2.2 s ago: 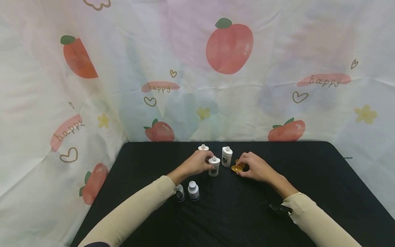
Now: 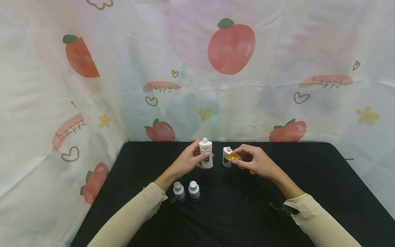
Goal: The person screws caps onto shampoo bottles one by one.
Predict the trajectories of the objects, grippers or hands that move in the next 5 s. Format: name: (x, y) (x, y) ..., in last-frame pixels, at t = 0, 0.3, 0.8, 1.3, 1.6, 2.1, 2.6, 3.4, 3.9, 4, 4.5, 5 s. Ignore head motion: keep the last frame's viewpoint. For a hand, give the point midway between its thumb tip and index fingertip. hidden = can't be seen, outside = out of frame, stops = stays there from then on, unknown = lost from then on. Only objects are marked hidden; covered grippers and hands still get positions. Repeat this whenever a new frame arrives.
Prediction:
white shampoo bottle: (206, 154) (208, 151) (210, 150) (210, 148) (210, 149) (212, 147) (215, 148) (216, 150) stops
gold oval bottle cap: (233, 157) (234, 154) (231, 148) (231, 141) (233, 139) (232, 134) (229, 131) (223, 133) (222, 133) (222, 134) (222, 135) (218, 137)
left hand: (217, 149) (217, 151) (219, 154) (219, 153) (219, 153) (220, 151) (223, 151) (224, 153) (226, 153) (227, 153) (228, 153) (225, 154)
right hand: (239, 158) (240, 155) (238, 149) (238, 144) (240, 142) (238, 136) (237, 132) (232, 134) (230, 135) (230, 136) (228, 137) (228, 138)

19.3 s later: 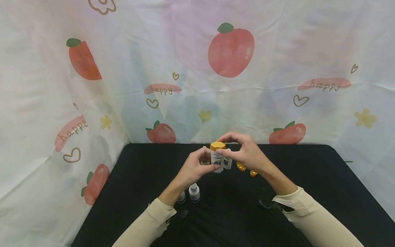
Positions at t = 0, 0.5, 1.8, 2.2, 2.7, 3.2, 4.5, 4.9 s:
white shampoo bottle: (217, 160) (216, 163) (214, 179) (212, 183) (210, 188) stops
gold oval bottle cap: (217, 146) (217, 150) (213, 167) (212, 172) (209, 178) (209, 180) stops
left hand: (225, 162) (223, 158) (220, 172) (219, 176) (215, 182) (215, 184) stops
right hand: (225, 148) (224, 152) (221, 167) (219, 173) (217, 178) (216, 179) stops

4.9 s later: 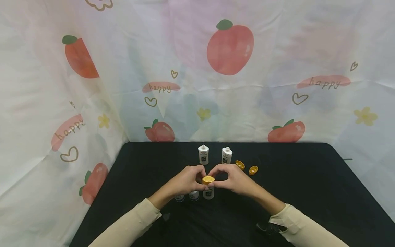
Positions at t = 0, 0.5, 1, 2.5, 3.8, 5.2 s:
left hand: (214, 185) (217, 182) (212, 166) (210, 149) (211, 153) (206, 149)
right hand: (216, 180) (220, 179) (230, 172) (246, 160) (244, 164) (247, 158)

